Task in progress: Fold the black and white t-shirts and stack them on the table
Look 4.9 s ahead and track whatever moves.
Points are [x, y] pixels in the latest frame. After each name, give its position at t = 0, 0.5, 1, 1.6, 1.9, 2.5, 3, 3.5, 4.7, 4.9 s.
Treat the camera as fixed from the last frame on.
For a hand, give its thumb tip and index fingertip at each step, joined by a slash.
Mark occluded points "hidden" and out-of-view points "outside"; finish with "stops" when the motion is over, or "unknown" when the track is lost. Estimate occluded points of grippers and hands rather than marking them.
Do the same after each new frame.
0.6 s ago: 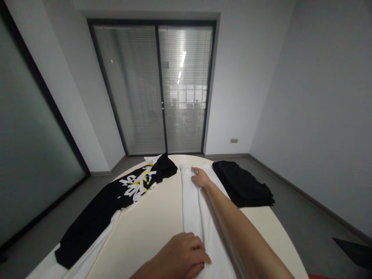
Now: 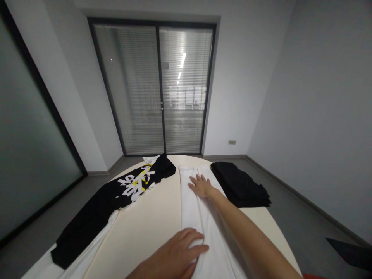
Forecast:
white t-shirt: [203, 215] [198, 210] [194, 208] [193, 224] [194, 230] [197, 228] [197, 229] [200, 228] stops
left hand: [191, 266]/[209, 251] [175, 235]/[189, 227] [168, 229]/[171, 227] [154, 264]/[160, 240] [177, 272]/[185, 238] [167, 252]/[171, 245] outside/[179, 267] outside outside outside
right hand: [189, 184]/[191, 177] [185, 178]/[189, 171] [186, 173]/[189, 169] [186, 218]/[179, 204] [190, 219]/[182, 220] [197, 222]/[188, 221] [196, 235]/[187, 232] [194, 213]/[188, 215] [201, 212]/[191, 212] [203, 214]/[194, 214]

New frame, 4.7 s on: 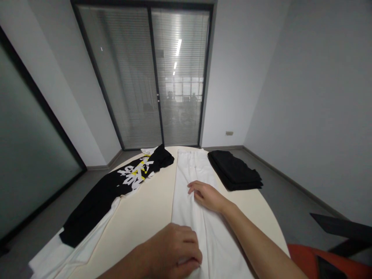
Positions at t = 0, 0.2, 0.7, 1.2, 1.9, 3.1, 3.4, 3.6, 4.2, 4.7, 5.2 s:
left hand: [197, 268]/[197, 268] outside/[205, 272] outside/[212, 273] [199, 276]/[214, 260] [198, 263]/[216, 256] outside/[224, 263] outside/[226, 276] outside outside/[209, 278] [206, 256]/[202, 243] [190, 212]/[186, 212]
right hand: [198, 195]/[189, 195] [201, 196]/[192, 197] [200, 197]/[190, 197] [198, 192]/[191, 188] [193, 171]/[191, 171] [197, 187]/[196, 177] [199, 188]/[197, 179] [203, 189]/[200, 185] [212, 232]/[221, 233] [220, 257]/[214, 252] [200, 222]/[197, 218]

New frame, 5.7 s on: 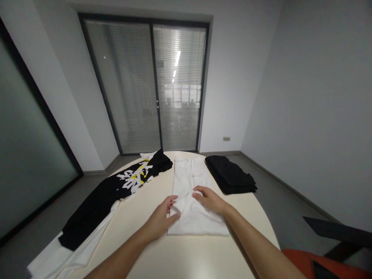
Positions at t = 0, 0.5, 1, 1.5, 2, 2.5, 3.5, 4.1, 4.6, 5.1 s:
white t-shirt: [194, 198] [195, 221] [195, 213] [193, 223] stops
left hand: [181, 216]/[179, 199] [173, 246]/[177, 237] [176, 218]/[181, 210] [176, 212]/[177, 210] [173, 203]/[177, 197] [171, 192]/[171, 193] [165, 189]/[166, 189] [167, 189]/[168, 187] [165, 185]/[162, 180] [167, 197]/[168, 188]
right hand: [193, 193]/[193, 194] [195, 228]/[194, 226] [193, 203]/[193, 202] [193, 200]/[192, 201] [187, 194]/[187, 194] [189, 189]/[187, 187] [203, 180]/[201, 183] [200, 185]/[202, 187] [200, 179]/[202, 181] [204, 182]/[202, 176]

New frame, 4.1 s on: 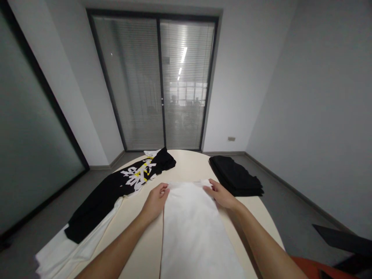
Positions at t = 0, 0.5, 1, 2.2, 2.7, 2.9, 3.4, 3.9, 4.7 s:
white t-shirt: [195, 228] [193, 224] [194, 226] [194, 199] [194, 199] [195, 199] [192, 192] [190, 188] [190, 189]
left hand: [170, 189]/[170, 187] [167, 185]/[165, 179] [169, 197]/[171, 188] [168, 223]/[174, 205] [168, 223]/[174, 216] [182, 225]/[190, 210] [182, 216]/[190, 209] [178, 210]/[183, 203] [161, 209]/[172, 207]
right hand: [204, 186]/[206, 189] [204, 180]/[205, 182] [208, 184]/[206, 177] [204, 201]/[203, 189] [208, 212]/[203, 192] [210, 209]/[208, 192] [207, 194]/[205, 187] [214, 215]/[206, 188] [208, 224]/[204, 212]

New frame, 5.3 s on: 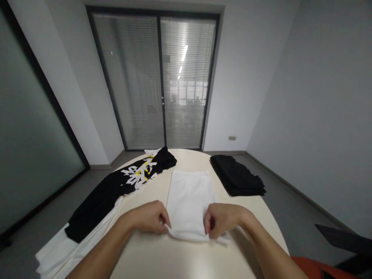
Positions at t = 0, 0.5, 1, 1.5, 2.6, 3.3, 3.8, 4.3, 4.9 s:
white t-shirt: [194, 205] [192, 221] [195, 230] [192, 233] [188, 219] [188, 206] [187, 210] stops
left hand: [163, 232]/[170, 230] [181, 222]/[186, 197] [181, 217]/[186, 206] [167, 193]/[168, 183] [171, 183]/[168, 179] [171, 199]/[173, 190] [163, 225]/[163, 218] [166, 200]/[168, 197] [177, 232]/[183, 198]
right hand: [215, 240]/[209, 237] [195, 196]/[192, 184] [198, 207]/[197, 191] [205, 189]/[205, 188] [205, 182]/[207, 180] [210, 197]/[214, 194] [218, 224]/[216, 217] [201, 198]/[204, 201] [197, 230]/[186, 194]

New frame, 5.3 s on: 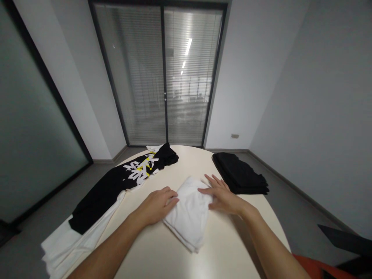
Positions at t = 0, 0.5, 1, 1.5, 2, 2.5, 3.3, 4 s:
white t-shirt: [189, 212] [198, 215] [201, 213] [203, 209] [208, 202] [231, 167] [240, 166] [241, 166]
left hand: [177, 200]/[179, 199] [188, 222]/[195, 203] [192, 227]/[195, 198] [193, 218]/[193, 192] [186, 202]/[183, 187] [187, 203]/[184, 189] [187, 203]/[184, 190] [154, 181]/[152, 174]
right hand: [211, 208]/[200, 190] [206, 196]/[214, 201] [203, 196]/[212, 202] [206, 194]/[209, 191] [209, 183]/[209, 174] [224, 154]/[222, 146] [242, 155]/[244, 153] [213, 161]/[213, 158]

